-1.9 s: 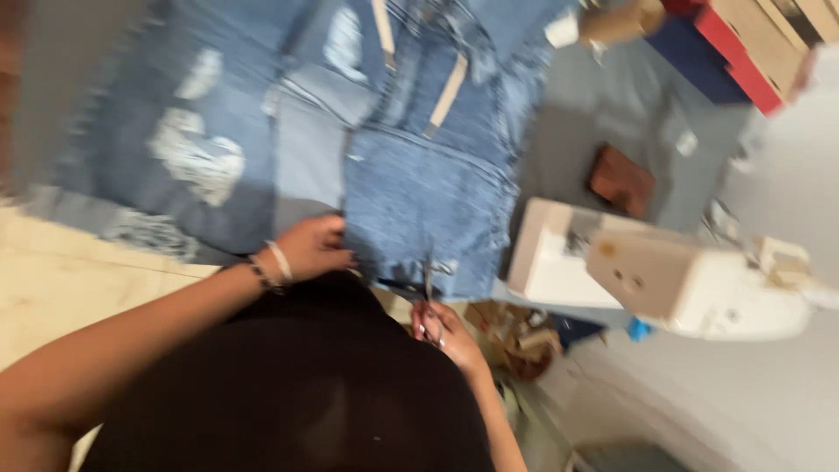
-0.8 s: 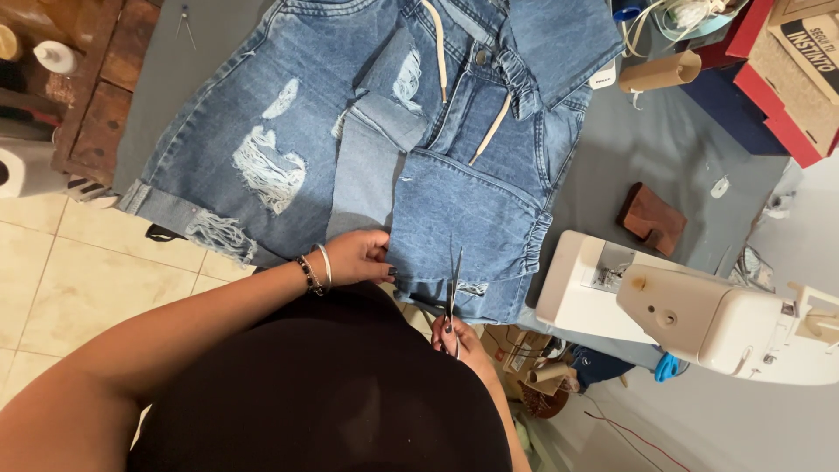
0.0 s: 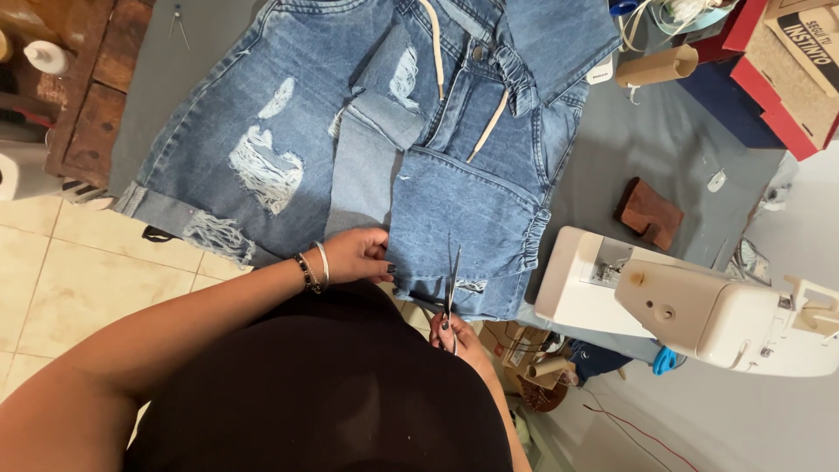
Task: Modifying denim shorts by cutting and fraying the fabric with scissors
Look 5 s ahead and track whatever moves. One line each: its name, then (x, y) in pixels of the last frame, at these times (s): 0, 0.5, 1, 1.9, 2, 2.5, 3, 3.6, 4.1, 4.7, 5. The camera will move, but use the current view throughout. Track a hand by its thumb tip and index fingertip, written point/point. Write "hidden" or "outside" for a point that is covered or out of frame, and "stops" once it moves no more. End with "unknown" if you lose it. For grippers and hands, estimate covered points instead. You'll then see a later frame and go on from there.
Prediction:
left hand: (393, 271)/(396, 258) (393, 271)/(397, 259) (393, 272)/(394, 260) (422, 297)/(438, 274) (433, 274)/(428, 271) (400, 263)/(410, 257) (396, 259)/(401, 257) (389, 268)/(394, 269) (387, 269)/(394, 267) (296, 195)/(271, 127) (310, 197)/(286, 134)

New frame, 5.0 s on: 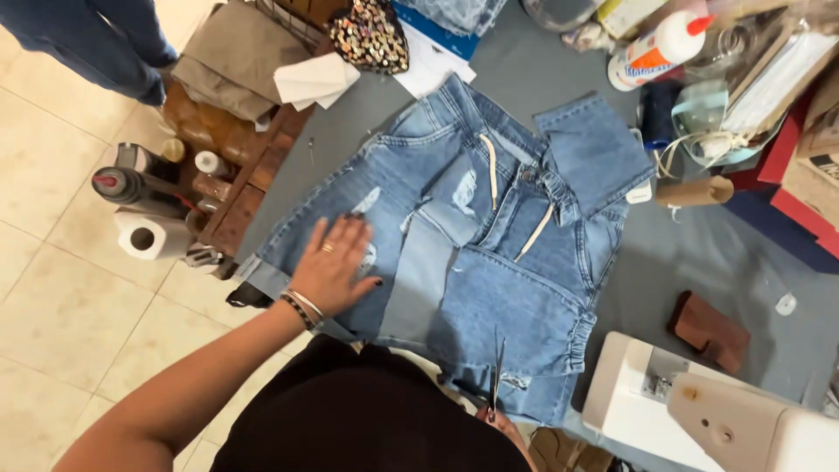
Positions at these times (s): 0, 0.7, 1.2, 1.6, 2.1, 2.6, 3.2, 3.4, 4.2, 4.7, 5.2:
metal scissors: (494, 388) (496, 391) (494, 383) (489, 383) (501, 387) (494, 388) (502, 388) (511, 387) (517, 391) (512, 390) (492, 393)
left hand: (380, 278)/(371, 227) (472, 347)/(474, 347) (465, 344)/(459, 350) (464, 343)/(459, 348) (459, 348)/(456, 351) (460, 348)/(458, 349) (463, 345)/(459, 348) (460, 345)/(456, 350) (457, 348)/(449, 352) (456, 348)/(447, 353) (456, 350)/(458, 349)
right hand: (484, 420)/(480, 431) (486, 415)/(475, 437) (486, 406)/(474, 427) (482, 404)/(471, 426) (496, 408)/(478, 427) (484, 406)/(474, 427) (495, 406)/(476, 428) (506, 402)/(487, 426) (510, 408)/(487, 430) (502, 407)/(485, 427) (484, 424)/(483, 436)

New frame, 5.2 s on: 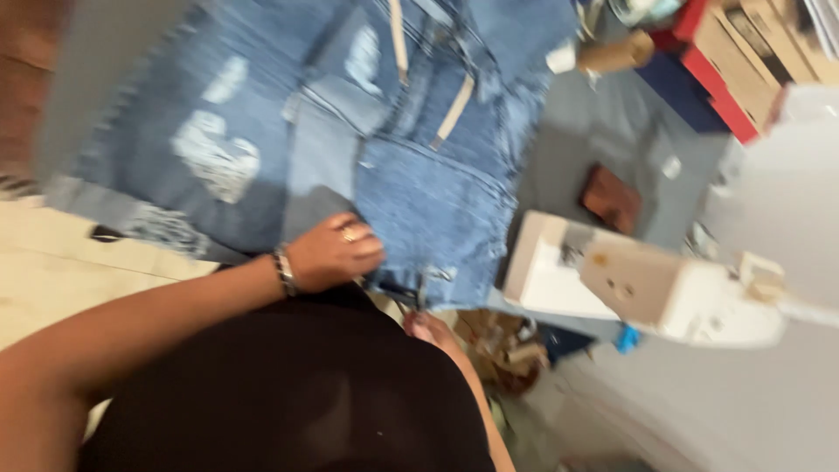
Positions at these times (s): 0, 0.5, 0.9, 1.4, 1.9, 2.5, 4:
metal scissors: (419, 291) (420, 287) (419, 284) (419, 287) (419, 289) (427, 272) (434, 238)
denim leg offcut with frayed strip: (416, 206) (416, 206) (416, 206) (416, 206) (416, 206) (416, 206) (414, 189)
left hand: (376, 258)/(378, 256) (378, 258)/(369, 259) (350, 255)/(343, 255) (344, 258)/(339, 257) (412, 258)/(410, 258) (419, 261)/(415, 263) (417, 264)/(418, 263)
right hand: (414, 322)/(414, 331) (411, 307)/(403, 328) (415, 310)/(412, 325) (412, 310)/(413, 327) (410, 310)/(407, 333) (423, 289)/(415, 322) (428, 254)/(428, 294)

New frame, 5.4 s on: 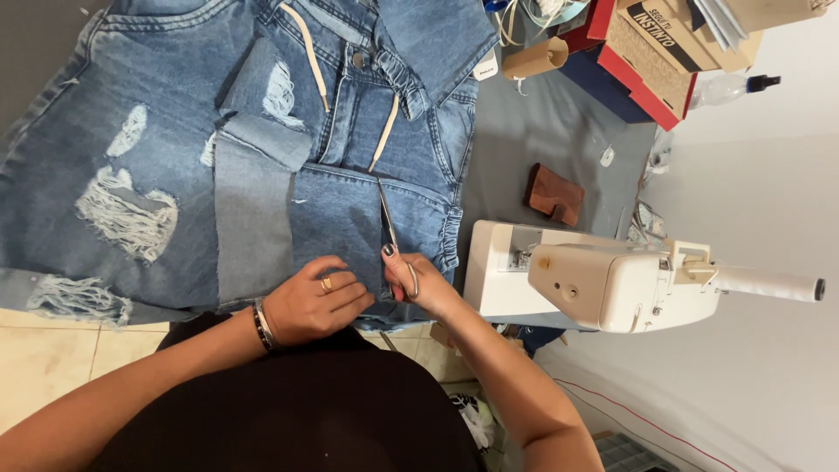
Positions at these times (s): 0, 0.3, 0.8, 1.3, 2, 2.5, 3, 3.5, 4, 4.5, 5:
metal scissors: (391, 233) (401, 270) (419, 255) (498, 245) (275, 211) (189, 243) (323, 257) (313, 263) (283, 245) (251, 215) (226, 191)
denim leg offcut with frayed strip: (357, 226) (350, 231) (350, 231) (383, 251) (249, 73) (235, 67) (235, 67) (235, 67) (235, 67) (233, 70) (226, 61)
left hand: (363, 303)/(368, 299) (361, 304)/(366, 297) (307, 278)/(318, 266) (378, 179)/(403, 201) (183, 71)/(162, 61) (107, 195)/(78, 144) (157, 276)/(156, 222) (79, 139)/(100, 144) (182, 252)/(156, 236) (184, 209)/(183, 218) (177, 207)/(179, 223)
right hand: (386, 248)/(393, 288) (392, 280)/(396, 317) (388, 277)/(395, 286) (448, 288)/(449, 288) (238, 240)/(243, 247) (168, 278)/(175, 278) (310, 282)/(304, 301) (312, 290)/(318, 305) (292, 268)/(311, 287) (265, 243)/(300, 247) (247, 219)/(284, 228)

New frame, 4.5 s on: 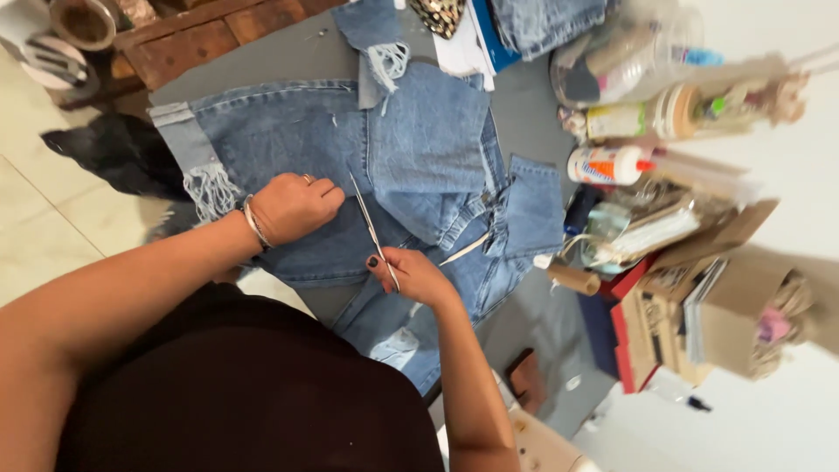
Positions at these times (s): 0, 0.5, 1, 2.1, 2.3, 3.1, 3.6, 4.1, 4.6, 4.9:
metal scissors: (374, 236) (326, 203) (335, 215) (290, 175) (285, 170) (272, 153) (261, 139) (288, 137) (399, 141) (662, 176)
denim leg offcut with frayed strip: (419, 151) (420, 144) (418, 141) (401, 135) (397, 134) (391, 132) (389, 131) (383, 125) (428, 126) (550, 130)
left hand: (333, 198)/(326, 202) (336, 195)/(324, 203) (340, 195)/(326, 203) (329, 195)/(320, 209) (330, 195)/(320, 209) (328, 198)/(321, 211) (332, 200)/(323, 211) (324, 194)/(320, 202) (274, 174)/(267, 165) (276, 164)/(271, 157)
right hand: (368, 260)/(381, 281) (371, 236)/(382, 260) (377, 246)/(399, 271) (355, 214)/(377, 245) (352, 209)/(374, 242) (345, 192)/(366, 224) (339, 180)/(363, 216) (350, 185)/(360, 196) (394, 175)/(396, 181) (636, 172)/(627, 170)

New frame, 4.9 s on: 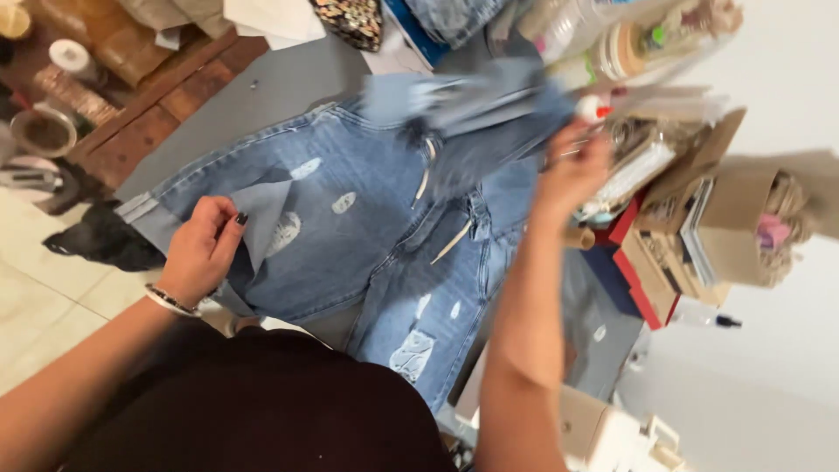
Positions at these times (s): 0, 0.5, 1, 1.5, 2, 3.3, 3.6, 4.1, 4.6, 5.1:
metal scissors: (577, 142) (576, 208) (474, 208) (631, 246) (537, 259) (532, 265) stops
denim leg offcut with frayed strip: (478, 115) (597, 189) (535, 242) (603, 256) (560, 271) (546, 283) stops
small denim cuff offcut: (509, 197) (509, 197) (509, 197) (573, 236) hidden hidden hidden hidden hidden hidden
cut denim patch: (260, 220) (258, 212) (259, 213) (261, 213) (253, 215) (247, 432) stops
ripped denim shorts: (374, 229) (374, 229) (374, 229) (374, 229) (374, 229) (374, 229) (374, 229) (374, 229) (362, 252) (365, 251)
left hand: (239, 220)/(232, 215) (236, 221)/(229, 214) (236, 221)/(225, 213) (236, 222)/(225, 217) (228, 225)/(223, 218) outside (142, 255)/(159, 252) (167, 257)/(147, 246) (131, 207)/(120, 225) (167, 250)/(152, 267)
right hand: (575, 130)/(567, 130) (575, 207)/(578, 208) (470, 226)/(497, 211) (624, 268)/(639, 273) (526, 273)/(539, 279) (406, 155)/(432, 132) (308, 225)/(304, 219) (243, 357)/(237, 323) (217, 333)/(220, 349) (220, 349)/(221, 365)

